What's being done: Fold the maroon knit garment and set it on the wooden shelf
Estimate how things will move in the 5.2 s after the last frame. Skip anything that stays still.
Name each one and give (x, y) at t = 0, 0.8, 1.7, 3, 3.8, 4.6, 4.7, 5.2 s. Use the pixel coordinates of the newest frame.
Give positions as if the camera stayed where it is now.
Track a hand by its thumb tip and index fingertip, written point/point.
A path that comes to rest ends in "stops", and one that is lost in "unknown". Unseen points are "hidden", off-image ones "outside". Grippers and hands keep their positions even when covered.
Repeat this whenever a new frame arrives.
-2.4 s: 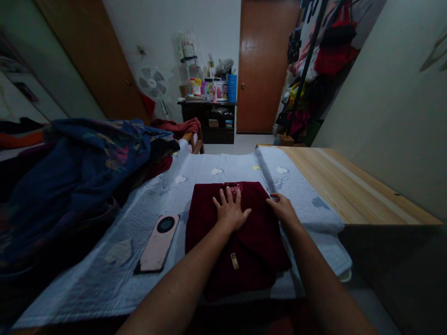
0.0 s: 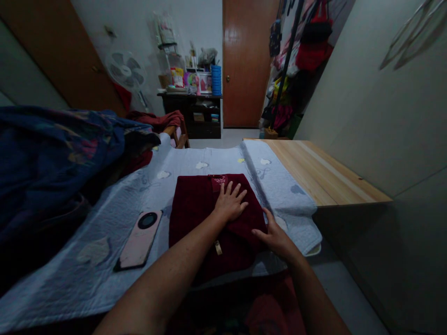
left hand: (249, 203)/(247, 191) (249, 203)/(246, 191) (244, 220)/(246, 210) (255, 232)/(255, 215) (253, 243)/(254, 221) (244, 239)/(246, 222) (245, 241)/(247, 222) (255, 235)/(254, 216)
right hand: (252, 230)/(257, 207) (257, 216)/(253, 208) (267, 252)/(262, 219) (262, 236)/(258, 224) (273, 241)/(263, 224) (256, 213)/(262, 202) (255, 213)/(261, 203) (255, 215)/(254, 206)

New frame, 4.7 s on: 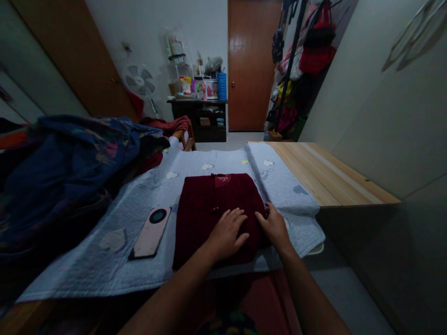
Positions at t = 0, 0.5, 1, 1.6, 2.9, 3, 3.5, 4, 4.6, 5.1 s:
left hand: (247, 236)/(249, 219) (256, 230)/(256, 213) (255, 230)/(254, 213) (210, 213)/(216, 206) (242, 215)/(245, 204) (245, 206)/(253, 198) (251, 194)/(253, 198) (252, 198)/(257, 190) (253, 217)/(257, 205) (244, 207)/(250, 201)
right hand: (257, 211)/(263, 202) (257, 213)/(257, 205) (253, 202)/(253, 193) (238, 213)/(240, 202) (256, 216)/(254, 209) (255, 216)/(253, 208) (256, 216)/(254, 207) (257, 216)/(260, 205) (251, 211)/(253, 197) (248, 219)/(249, 204)

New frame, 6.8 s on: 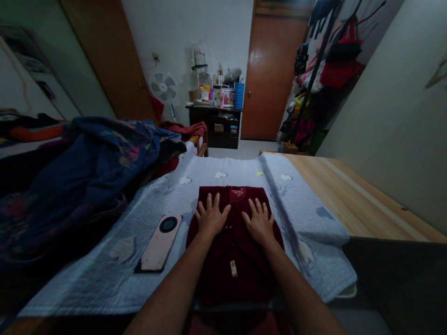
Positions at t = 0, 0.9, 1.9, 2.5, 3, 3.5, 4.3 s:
left hand: (229, 206)/(217, 194) (228, 239)/(225, 216) (200, 229)/(184, 213) (203, 234)/(207, 227) (205, 239)/(205, 217) (207, 220)/(214, 192) (188, 236)/(187, 228)
right hand: (244, 213)/(250, 200) (238, 233)/(238, 215) (268, 225)/(275, 217) (268, 216)/(261, 218) (268, 224)/(264, 215) (271, 230)/(269, 216) (275, 223)/(281, 206)

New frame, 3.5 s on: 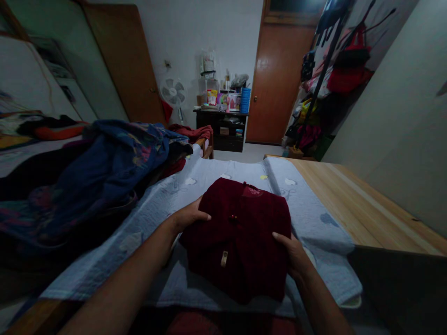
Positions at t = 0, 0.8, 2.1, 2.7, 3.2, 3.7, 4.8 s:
maroon knit garment: (238, 235) (236, 236) (240, 236) (240, 237) (238, 231) (236, 225) (231, 228)
left hand: (211, 219)/(218, 193) (192, 235)/(192, 227) (222, 253)/(225, 248) (223, 251)/(224, 248) (209, 230)/(208, 224) (212, 193)/(212, 193) (213, 191)/(214, 189)
right hand: (273, 233)/(272, 220) (278, 226)/(284, 209) (250, 190)/(253, 194) (250, 194)/(248, 195) (259, 194)/(257, 193) (272, 217)/(274, 206) (235, 223)/(236, 206)

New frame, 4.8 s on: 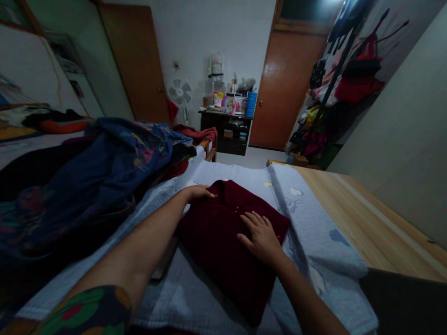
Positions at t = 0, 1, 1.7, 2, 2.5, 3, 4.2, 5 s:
left hand: (216, 198)/(217, 196) (210, 226)/(211, 223) (199, 250)/(191, 241) (209, 252)/(210, 247) (218, 244)/(215, 236) (211, 238)/(218, 232) (209, 239)/(212, 234) (205, 218)/(212, 216)
right hand: (238, 235)/(240, 217) (238, 233)/(241, 216) (253, 205)/(257, 196) (253, 202)/(255, 204) (250, 200)/(250, 208) (250, 203)/(247, 209) (264, 223)/(260, 220) (268, 218)/(261, 206)

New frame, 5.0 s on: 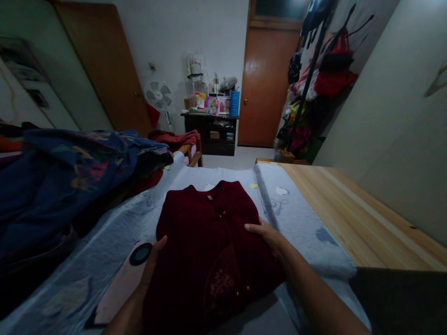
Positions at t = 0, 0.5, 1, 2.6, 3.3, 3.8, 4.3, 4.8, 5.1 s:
maroon knit garment: (210, 256) (277, 193) (310, 174) stops
left hand: (175, 238)/(187, 232) (245, 172)/(252, 171) (284, 158)/(291, 157) (298, 180)/(283, 169) (301, 206)/(291, 191) (296, 202)/(293, 195) (269, 222)/(272, 214) (215, 254)/(219, 240) (214, 256)/(218, 241)
right hand: (247, 229)/(241, 214) (304, 183)/(296, 178) (328, 169)/(320, 172) (304, 177)/(306, 172) (302, 178)/(304, 174) (292, 181)/(291, 175) (279, 191)/(279, 183) (235, 224)/(239, 210) (235, 232)/(236, 220)

